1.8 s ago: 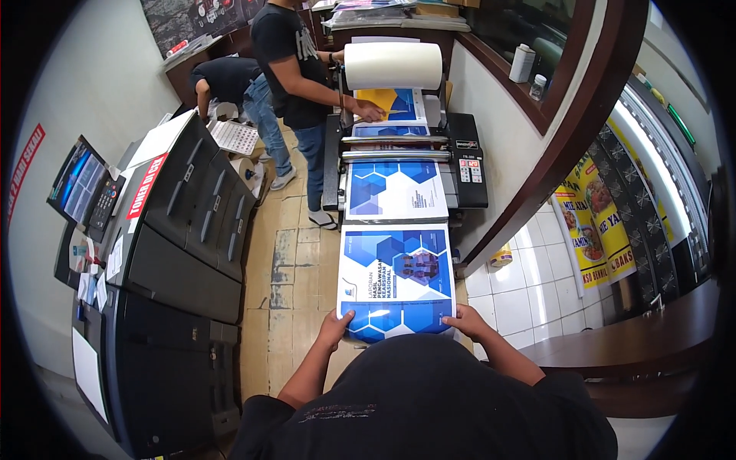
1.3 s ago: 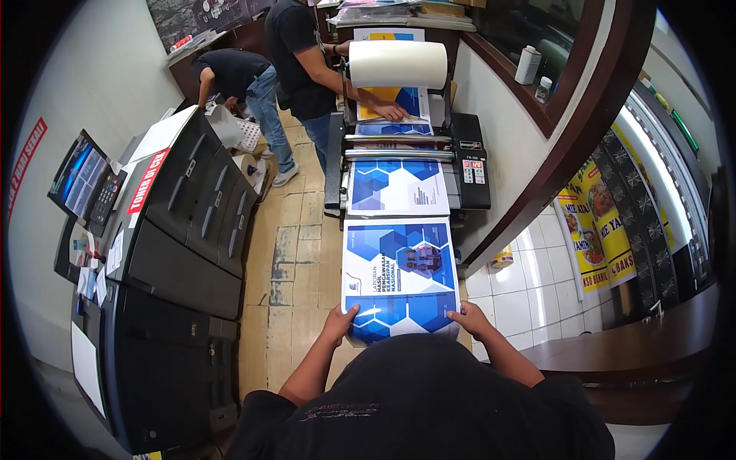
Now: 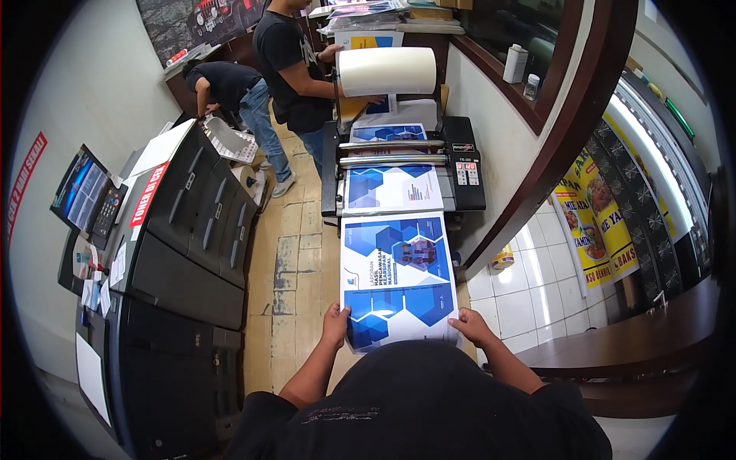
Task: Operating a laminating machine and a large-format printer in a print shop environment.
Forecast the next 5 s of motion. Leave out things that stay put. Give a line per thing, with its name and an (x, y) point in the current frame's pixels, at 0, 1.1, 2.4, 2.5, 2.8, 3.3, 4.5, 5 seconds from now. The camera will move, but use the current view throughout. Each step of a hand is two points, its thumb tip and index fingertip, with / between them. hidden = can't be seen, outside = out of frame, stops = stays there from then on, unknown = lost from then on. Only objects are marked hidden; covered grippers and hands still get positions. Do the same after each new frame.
long strip of blue and white printed covers: (397, 274) (397, 270) (393, 270) (393, 270) (397, 268) (397, 265) (398, 264) (399, 259)
left hand: (349, 307)/(350, 301) (350, 298)/(352, 290) (346, 291)/(348, 284) (345, 291)/(348, 283) (345, 272)/(331, 257) (378, 223)/(362, 206) unknown
right hand: (450, 322)/(458, 324) (450, 321)/(456, 323) (445, 317)/(448, 320) (445, 316)/(448, 320) (444, 315)/(447, 320) stops

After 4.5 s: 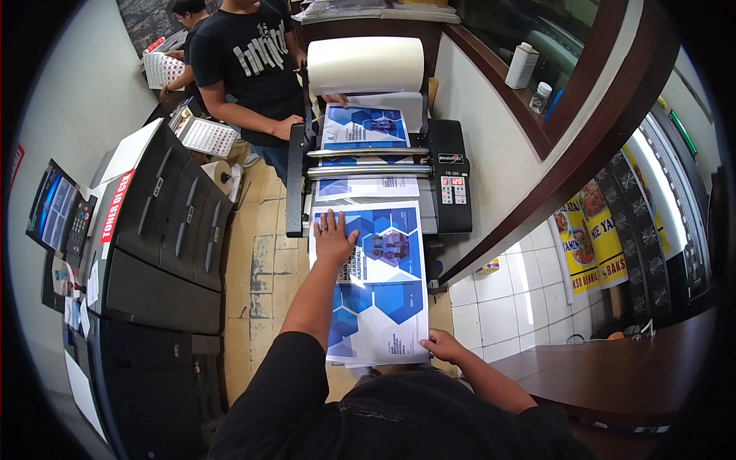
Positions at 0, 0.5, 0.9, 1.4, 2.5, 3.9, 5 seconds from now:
long strip of blue and white printed covers: (375, 281) (375, 277) (372, 274) (374, 270) (375, 261) (375, 251) (374, 246)
right hand: (421, 342)/(420, 341) (422, 341)/(421, 341) (421, 337)/(421, 338) (422, 336)/(425, 337) (421, 327)/(425, 329) (422, 316)/(426, 319) (417, 315)/(418, 314)

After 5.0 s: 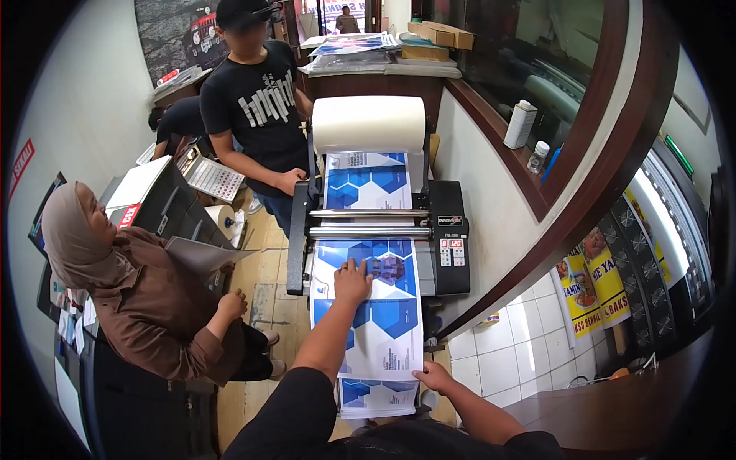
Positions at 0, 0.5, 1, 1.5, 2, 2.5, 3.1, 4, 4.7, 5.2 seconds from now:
long strip of blue and white printed covers: (374, 304) (368, 306) (367, 307) (368, 311) (366, 325) (367, 329) (364, 329) (368, 334) (367, 328) (367, 335)
left hand: (370, 274)/(364, 261) (319, 352)/(319, 351) (320, 366)/(324, 363) (322, 374)/(323, 367) (321, 378)/(323, 375) (321, 402)/(324, 398) (318, 405)/(321, 403) (321, 420)/(324, 416) stops
right hand: (413, 371)/(415, 370) (417, 365)/(413, 365) (414, 368)/(413, 361) (412, 372)/(414, 366) (415, 372)/(415, 372) (410, 405)/(407, 403) (413, 409)/(409, 404) (418, 420)/(414, 413) (414, 414)/(415, 415) (417, 417)/(419, 419)

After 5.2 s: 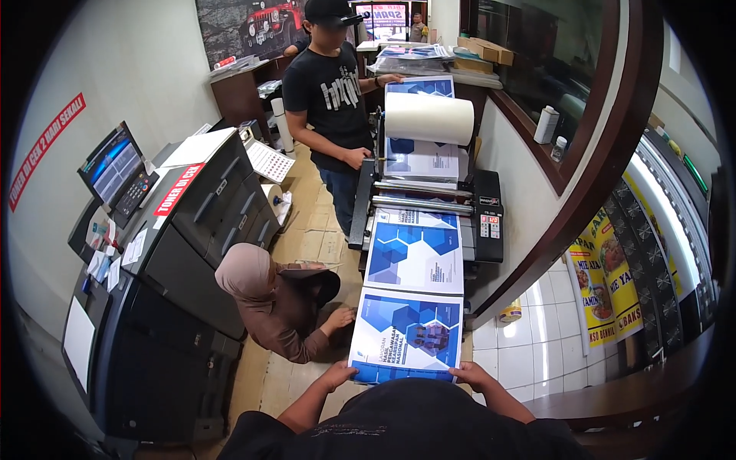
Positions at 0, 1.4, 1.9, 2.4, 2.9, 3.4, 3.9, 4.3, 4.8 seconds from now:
left hand: (357, 371)/(362, 368) (363, 367)/(364, 366) (364, 366)/(365, 365) (364, 371)/(365, 368) (364, 369)/(365, 366) stops
right hand: (451, 370)/(451, 373) (448, 370)/(445, 369) (448, 366)/(446, 365) (449, 371)/(446, 368) (450, 367)/(446, 363) stops

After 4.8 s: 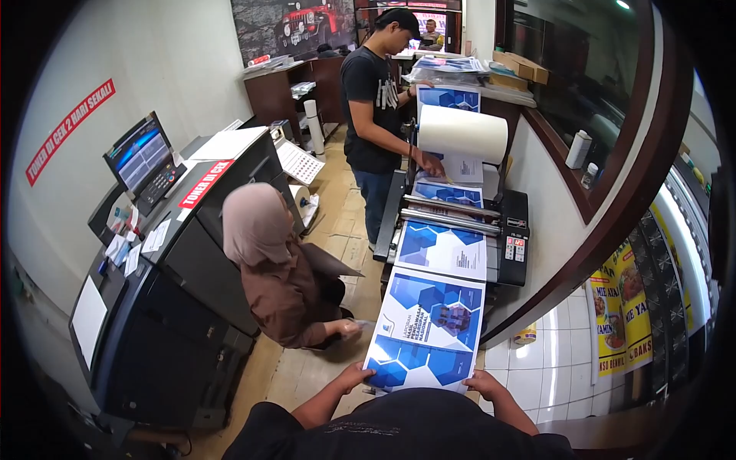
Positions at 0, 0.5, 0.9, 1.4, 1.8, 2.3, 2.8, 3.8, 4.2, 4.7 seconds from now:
long strip of blue and white printed covers: (434, 308) (426, 313) (426, 323) (430, 327) (430, 328) (430, 334) (430, 332) (431, 325) stops
left hand: (374, 372)/(377, 368) (369, 375)/(373, 372) (373, 385)/(376, 381) (375, 386)/(375, 386) (374, 389)/(374, 389) (374, 388)/(375, 389) (374, 382)/(376, 383) (376, 376)/(378, 376) (377, 372)/(379, 372) (378, 368)/(379, 370)
right hand: (463, 382)/(459, 378) (462, 388)/(457, 383) (465, 393)/(460, 387) (462, 397)/(458, 391) (461, 398)/(458, 392) (463, 399)/(459, 392) (471, 393)/(465, 383) (463, 397)/(459, 389) stops

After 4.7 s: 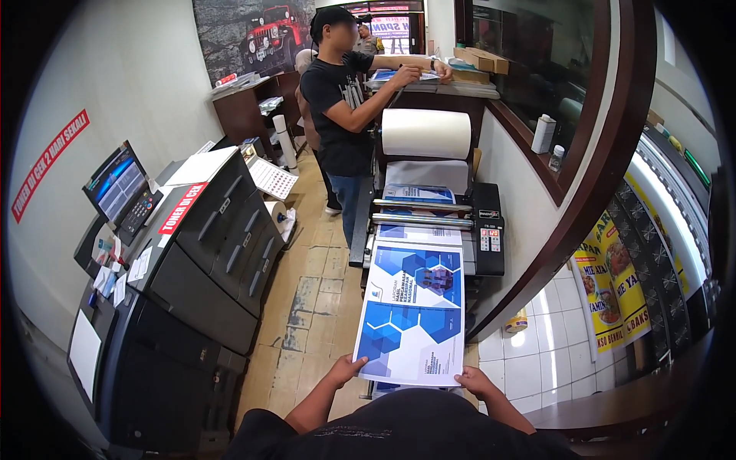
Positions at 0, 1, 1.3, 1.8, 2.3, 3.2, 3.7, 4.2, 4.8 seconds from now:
long strip of blue and white printed covers: (414, 306) (413, 303) (413, 305) (413, 301) (413, 298) (413, 291) stops
left hand: (367, 359)/(368, 361) (364, 352)/(366, 354) (360, 354)/(364, 358) (359, 349)/(362, 356) (359, 345)/(363, 352) (360, 338)/(364, 345) (361, 335)/(365, 342) (362, 332)/(367, 338) (369, 364)/(369, 361)
right hand: (455, 377)/(452, 374) (454, 370)/(452, 367) (455, 370)/(452, 367) (455, 366)/(453, 364) (456, 362)/(454, 360) (457, 355)/(454, 353) (455, 351)/(454, 350) (455, 347)/(454, 347) (448, 366)/(446, 361)

